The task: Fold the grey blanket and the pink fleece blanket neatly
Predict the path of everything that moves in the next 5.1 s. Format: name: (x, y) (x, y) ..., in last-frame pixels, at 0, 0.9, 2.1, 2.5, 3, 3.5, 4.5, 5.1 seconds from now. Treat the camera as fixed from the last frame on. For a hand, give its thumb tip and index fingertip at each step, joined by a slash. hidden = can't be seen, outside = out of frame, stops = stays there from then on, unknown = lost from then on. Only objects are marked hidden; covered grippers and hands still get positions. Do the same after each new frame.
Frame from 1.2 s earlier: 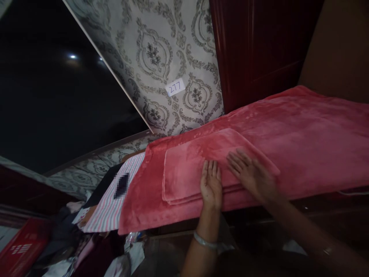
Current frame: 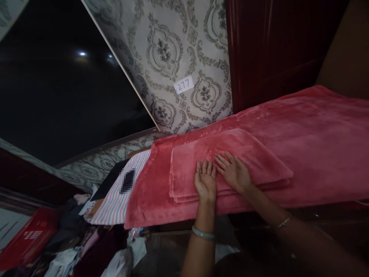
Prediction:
left hand: (198, 169)/(200, 162) (199, 173)/(192, 161) (192, 146)/(196, 144) (178, 151)/(180, 150) (164, 150)/(165, 145) (191, 138)/(196, 135) (165, 154)/(167, 152) (203, 155)/(207, 149)
right hand: (234, 155)/(228, 153) (244, 159)/(244, 145) (228, 137)/(224, 137) (245, 135)/(239, 134) (256, 128)/(254, 125) (219, 129)/(215, 128) (266, 128)/(257, 129) (227, 144)/(223, 142)

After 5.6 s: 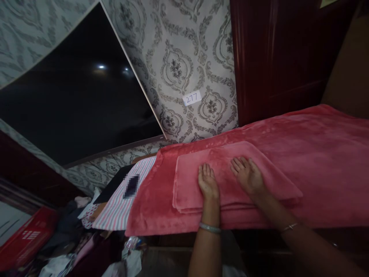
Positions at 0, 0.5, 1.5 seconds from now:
left hand: (199, 172)/(201, 165) (168, 187)/(171, 183) (199, 199)/(194, 190)
right hand: (246, 160)/(242, 158) (309, 167)/(301, 167) (268, 194)/(262, 181)

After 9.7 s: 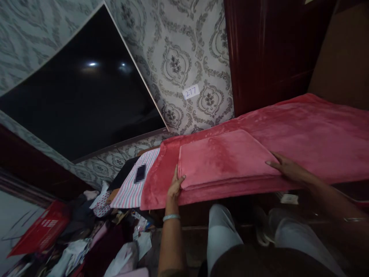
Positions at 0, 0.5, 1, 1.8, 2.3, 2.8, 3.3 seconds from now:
left hand: (186, 175)/(180, 164) (185, 175)/(181, 164) (182, 168)/(173, 161) (211, 170)/(202, 158) (210, 169)/(201, 157) (209, 168)/(201, 158) (231, 185)/(228, 166)
right hand: (265, 159)/(263, 152) (266, 160)/(263, 153) (268, 155)/(269, 145) (236, 166)/(234, 155) (235, 165)/(232, 154) (234, 165)/(232, 154) (217, 152)/(213, 144)

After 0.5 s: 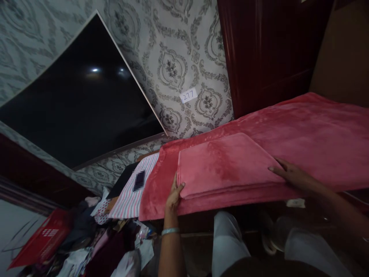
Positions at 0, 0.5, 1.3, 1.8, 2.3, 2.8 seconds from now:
left hand: (185, 182)/(180, 170) (181, 175)/(172, 167) (211, 176)/(202, 163) (210, 174)/(200, 163) (209, 174)/(200, 163) (232, 192)/(228, 172)
right hand: (268, 164)/(265, 157) (270, 159)/(271, 149) (237, 171)/(235, 159) (236, 170)/(233, 159) (235, 170)/(232, 159) (217, 156)/(212, 148)

